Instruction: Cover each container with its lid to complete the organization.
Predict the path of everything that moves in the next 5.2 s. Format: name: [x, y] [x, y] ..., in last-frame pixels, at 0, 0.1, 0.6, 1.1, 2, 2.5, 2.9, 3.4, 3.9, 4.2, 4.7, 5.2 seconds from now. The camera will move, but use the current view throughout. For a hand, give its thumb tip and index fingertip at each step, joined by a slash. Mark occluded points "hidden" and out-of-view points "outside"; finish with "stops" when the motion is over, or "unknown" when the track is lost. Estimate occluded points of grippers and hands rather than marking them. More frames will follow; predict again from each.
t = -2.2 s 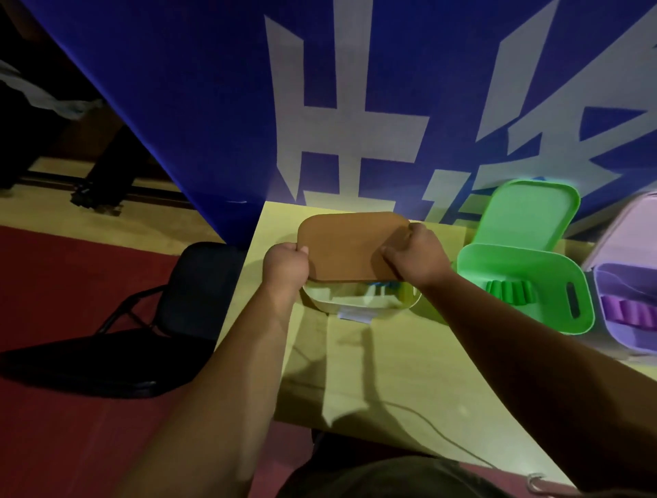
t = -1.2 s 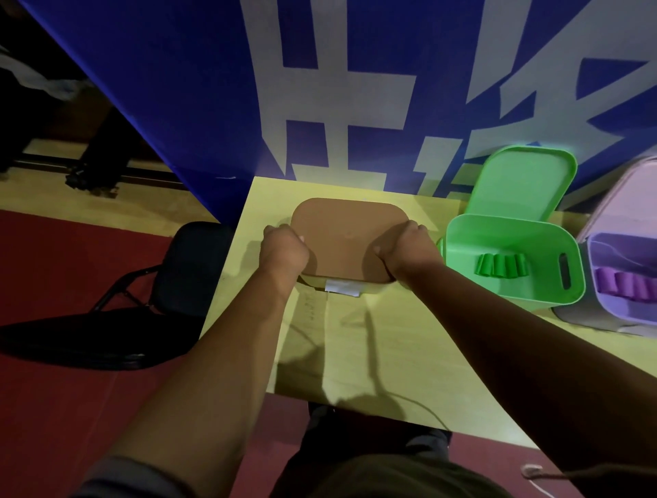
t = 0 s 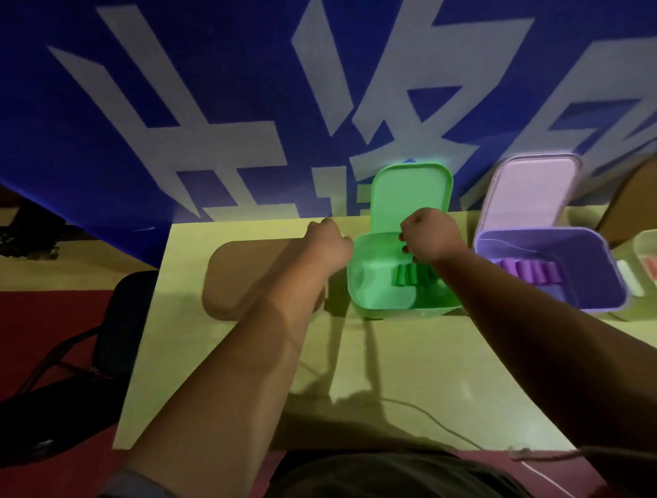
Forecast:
green lid: [410, 200] [410, 200] [406, 197] [394, 198] [399, 256] [402, 265] [403, 269] [402, 267] [394, 269] [401, 271] [393, 272] [393, 272]
left hand: [345, 235]/[330, 227] [365, 232]/[351, 224] [414, 199]/[407, 220] [390, 187]/[377, 208] [345, 271]/[349, 266] [350, 278]/[342, 279] [364, 280]/[340, 279] [354, 290]/[348, 248] [351, 293]/[338, 250] [372, 286]/[359, 267] [497, 228]/[501, 227] [520, 211]/[525, 208]
right hand: [410, 230]/[408, 242] [434, 221]/[429, 229] [447, 205]/[446, 190] [420, 200]/[427, 185] [442, 255]/[449, 244] [445, 267]/[466, 252] [448, 269]/[469, 258] [442, 275]/[464, 252] [433, 276]/[455, 254] [447, 268]/[459, 251] [585, 216]/[572, 229] [581, 191]/[579, 181]

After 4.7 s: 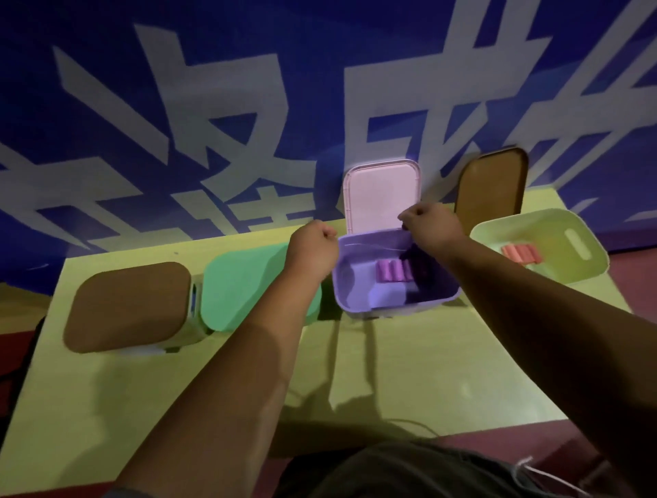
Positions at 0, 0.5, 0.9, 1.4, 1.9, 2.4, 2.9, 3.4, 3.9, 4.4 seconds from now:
pink lid: [382, 198] [385, 197] [381, 205] [374, 226] [396, 256] [395, 264] [395, 267] [404, 266] stops
left hand: [328, 236]/[336, 234] [350, 218]/[359, 214] [351, 182]/[361, 205] [334, 253]/[332, 243] [338, 264]/[327, 265] [332, 280]/[327, 273] [334, 290]/[325, 264] [389, 255]/[373, 228] [478, 190]/[464, 182] [488, 157]/[469, 180]
right hand: [409, 216]/[405, 229] [418, 193]/[423, 182] [411, 196]/[399, 190] [412, 223]/[418, 202] [442, 255]/[452, 238] [447, 258]/[451, 243] [444, 262]/[447, 240] [468, 235]/[475, 238] [522, 178]/[535, 166] [540, 160]/[530, 161]

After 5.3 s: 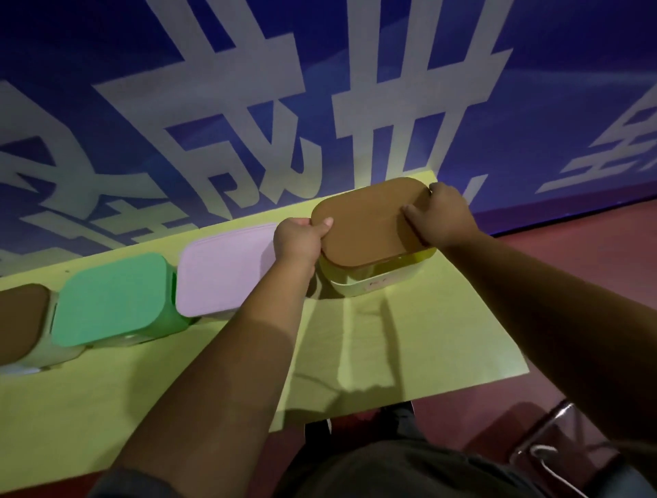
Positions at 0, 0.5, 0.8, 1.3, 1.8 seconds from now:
brown lid: [375, 222] [372, 236] stops
left hand: [333, 215]/[317, 222] [324, 232]/[311, 242] [324, 240]/[313, 244] [325, 247]/[305, 234] [342, 276]/[305, 228]
right hand: [403, 204]/[429, 199] [396, 219]/[422, 204] [390, 222]/[422, 203] [387, 226]/[420, 203] [370, 245]/[423, 196]

